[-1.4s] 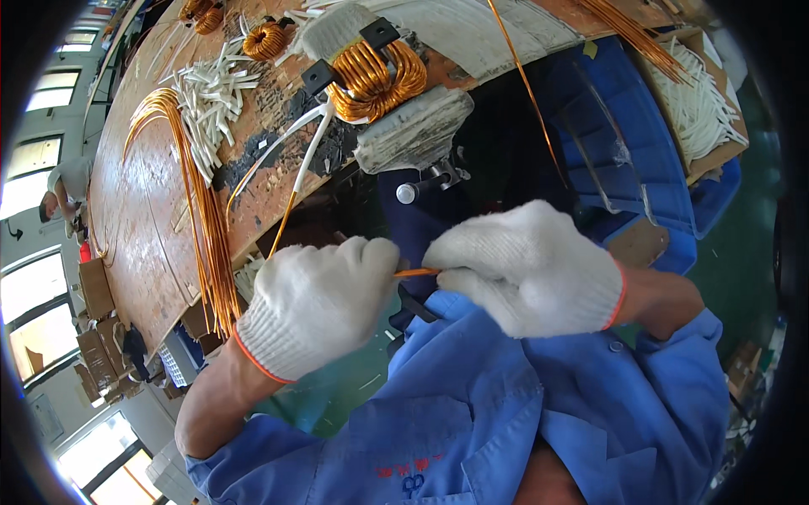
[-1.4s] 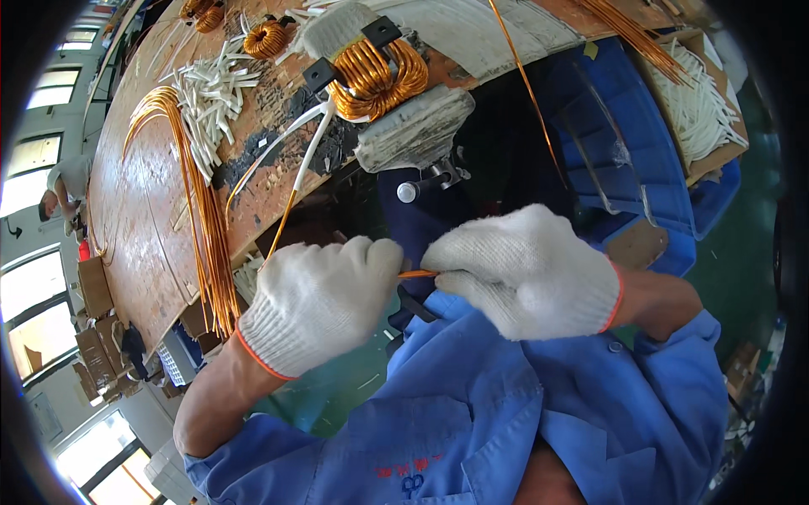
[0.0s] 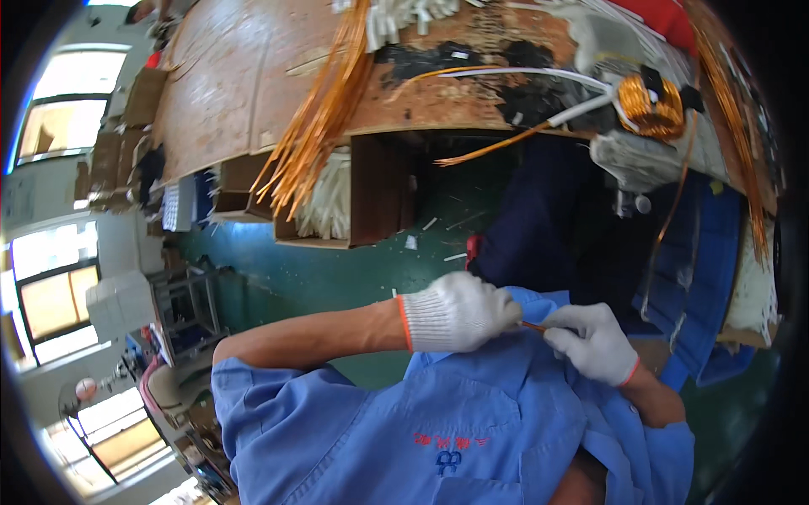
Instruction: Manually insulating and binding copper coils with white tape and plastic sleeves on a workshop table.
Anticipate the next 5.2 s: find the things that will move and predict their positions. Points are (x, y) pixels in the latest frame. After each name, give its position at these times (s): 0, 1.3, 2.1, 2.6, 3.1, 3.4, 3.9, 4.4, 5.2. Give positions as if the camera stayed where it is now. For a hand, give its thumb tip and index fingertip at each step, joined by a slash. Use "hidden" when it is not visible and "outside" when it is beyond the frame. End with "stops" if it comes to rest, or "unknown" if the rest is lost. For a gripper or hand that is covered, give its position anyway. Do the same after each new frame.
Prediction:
long copper wire strand: (532, 327) (551, 298) (510, 206) (667, 210) (636, 155) (613, 94) (618, 56) (625, 111) (637, 149)
white insulating sleeve: hidden (467, 211) (537, 231) (682, 278) (666, 197) (642, 198) (650, 174) (597, 86) (587, 129)
left hand: (500, 327)/(496, 315) (522, 293)/(535, 282) (582, 281)/(633, 258) (600, 224)/(626, 218) (572, 111)/(584, 96) (573, 108)/(586, 96) (604, 62)/(644, 46) (534, 75)/(569, 65) (617, 131)/(570, 116)
right hand: (550, 338)/(542, 333) (563, 308)/(565, 297) (595, 313)/(596, 307) (685, 335)/(679, 324) (687, 245)/(677, 241) (644, 235)/(639, 224) (647, 187)/(643, 173) (665, 206)/(648, 185) (650, 170)/(640, 190)

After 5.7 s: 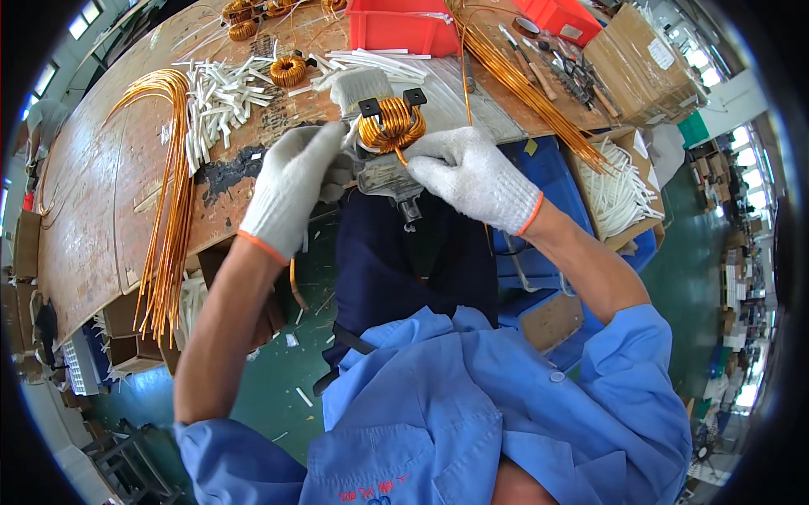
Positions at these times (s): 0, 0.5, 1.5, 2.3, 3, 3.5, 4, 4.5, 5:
long copper wire strand: (402, 158) (398, 176) (417, 92) (365, 3) outside (336, 26) (455, 301) outside (410, 4)
hook tool with wrapped handle: (468, 73) (468, 73) (468, 73) (531, 217) (421, 202) (435, 237) (502, 402) (459, 331) (418, 211)
left hand: (337, 141)/(333, 135) (399, 167)/(381, 102) (355, 111)/(366, 139) (370, 8)/(367, 31) (405, 1)/(403, 10) (339, 33)/(384, 51) (443, 248)/(438, 202) outside/(381, 18) (387, 17)/(372, 53)
right hand: (415, 165)/(416, 174) (417, 214)/(438, 209) (480, 82)/(493, 87) (512, 257)/(504, 227) (416, 218)/(435, 188) (429, 266)/(441, 240) (506, 434)/(494, 428) (468, 343)/(446, 331) (431, 218)/(421, 239)

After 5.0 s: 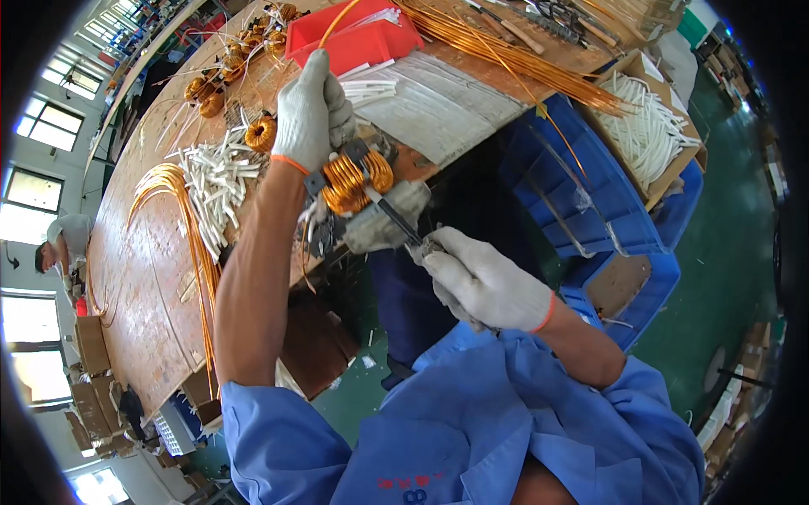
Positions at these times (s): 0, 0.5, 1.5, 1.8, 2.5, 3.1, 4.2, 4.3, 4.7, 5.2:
toroidal copper coil: (354, 181) (354, 181) (354, 181) (354, 181) (354, 181) (372, 165) (347, 173) (356, 171) stops
long copper wire strand: (331, 28) (495, 313) (430, 263) (558, 143) (365, 25) (400, 81) (389, 211) (412, 219) (405, 217) (408, 237)
hook tool with wrapped handle: (421, 246) (575, 421) (526, 354) (548, 342) (371, 262) (416, 292) (437, 59) stops
left hand: (318, 51)/(320, 97) (464, 299)/(410, 275) (449, 294)/(456, 189) (502, 169)/(466, 137) (340, 36)/(331, 78) (404, 180)/(378, 101) (359, 175)/(344, 147) (359, 171)/(353, 132) (501, 278)/(511, 258) (512, 285)/(520, 270)
right hand: (430, 256)/(429, 277) (592, 425)/(570, 434) (539, 360)/(536, 392) (553, 357)/(541, 374) (396, 252)/(368, 289) (438, 293)/(430, 331) (404, 229)/(390, 265) (443, 237)/(435, 263) (539, 291)/(548, 286) (417, 143)/(422, 129)

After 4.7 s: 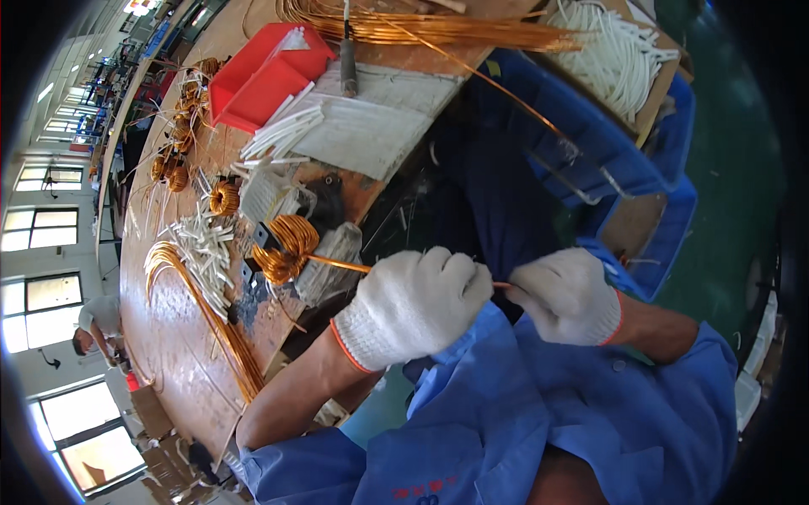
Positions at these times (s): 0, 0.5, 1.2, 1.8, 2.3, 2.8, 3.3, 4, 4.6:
long copper wire strand: (348, 265) (365, 281) (522, 253) (503, 271) (516, 274) stops
white insulating sleeve: hidden hidden (543, 210) (527, 301) (547, 273) (535, 272) (537, 271) (573, 277) (536, 272)
left hand: (464, 295)/(467, 274) (475, 302)/(479, 287) (495, 257)/(503, 245) (504, 272)/(498, 274) (504, 273)/(501, 280) (499, 273)/(498, 275) (510, 275)/(502, 271) (506, 269)/(505, 276) (499, 272)/(496, 279)
right hand: (512, 296)/(519, 290) (351, 172)/(352, 154) (536, 221)/(531, 198) (518, 291)/(531, 268) (549, 283)/(562, 266) (539, 282)/(549, 263) (542, 283)/(551, 264) (551, 285)/(557, 246) (540, 286)/(546, 259)

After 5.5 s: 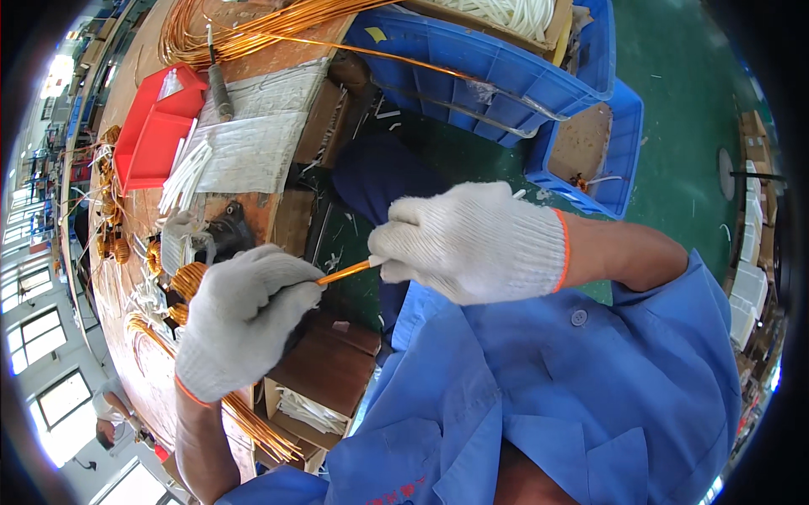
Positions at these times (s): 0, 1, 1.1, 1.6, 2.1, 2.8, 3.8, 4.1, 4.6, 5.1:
toroidal copper coil: (187, 288) (206, 293) (208, 293) (194, 285) (195, 287) (208, 403) (193, 287) (195, 294) (199, 282) (201, 284)
long copper wire strand: (344, 273) (256, 301) (227, 297) (363, 130) (265, 110) (313, 191) (211, 85) (213, 101) (224, 96) (219, 94)
white insulating sleeve: (378, 260) (327, 299) (266, 296) (235, 261) (229, 200) (224, 350) (205, 179) (204, 192) (210, 180) (208, 177)
metal vise handle: hidden hidden hidden (273, 308) (324, 279) hidden (304, 297) (295, 342) (303, 332) (316, 300)
left hand: (306, 293)/(311, 281) (186, 251)/(185, 256) (184, 248)/(181, 260) (230, 275)/(185, 265) (218, 278)/(188, 276) (145, 346)/(191, 295) (203, 277)/(198, 253) (210, 287)/(197, 261) (218, 276)/(195, 247) (209, 272)/(197, 249)
right hand: (400, 280)/(407, 253) (354, 310)/(362, 300) (289, 303)/(299, 296) (239, 250)/(234, 240) (308, 240)/(340, 256) (229, 316)/(181, 303) (330, 314)/(307, 278) (343, 393)/(289, 362) (340, 327)/(310, 296) (337, 329)/(304, 313)

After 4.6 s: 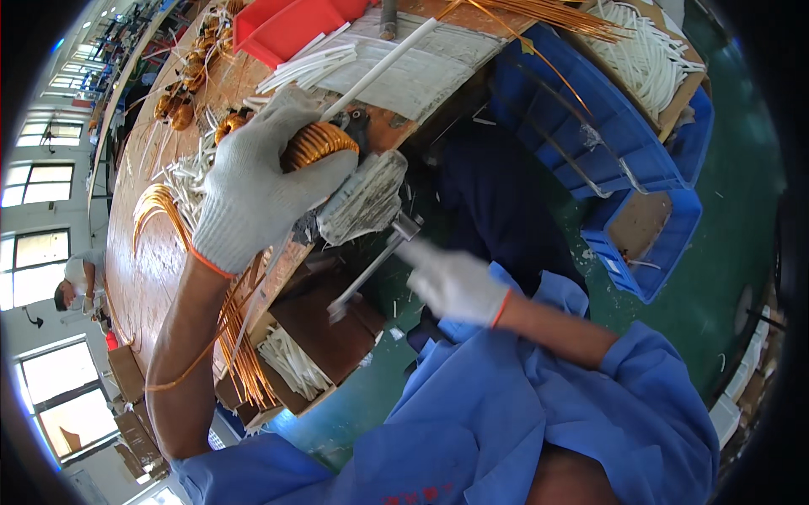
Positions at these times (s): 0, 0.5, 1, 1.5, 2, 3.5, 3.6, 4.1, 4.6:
long copper wire strand: (449, 9) (439, 5) outside outside (448, 60) (403, 211) (409, 211) hidden hidden
white insulating sleeve: (380, 68) (374, 66) (364, 81) (375, 82) (373, 80) (396, 194) (400, 194) hidden hidden
metal vise handle: (369, 270) (388, 247) (411, 227) (413, 221) stops
left hand: (344, 157)/(319, 123) (335, 149)/(316, 127) (324, 167)/(308, 136) (330, 164)/(307, 132) (326, 165)/(309, 123) (298, 128)/(303, 125) (235, 136)/(260, 137) (223, 197)/(207, 177) (216, 180)/(221, 166)
right hand: (412, 280)/(397, 235) (395, 285)/(371, 255) (435, 216)/(425, 194) (464, 40)/(430, 27) (452, 70)/(478, 63) (390, 236)/(402, 229) (399, 230)/(422, 226) (464, 126)/(446, 113) outside

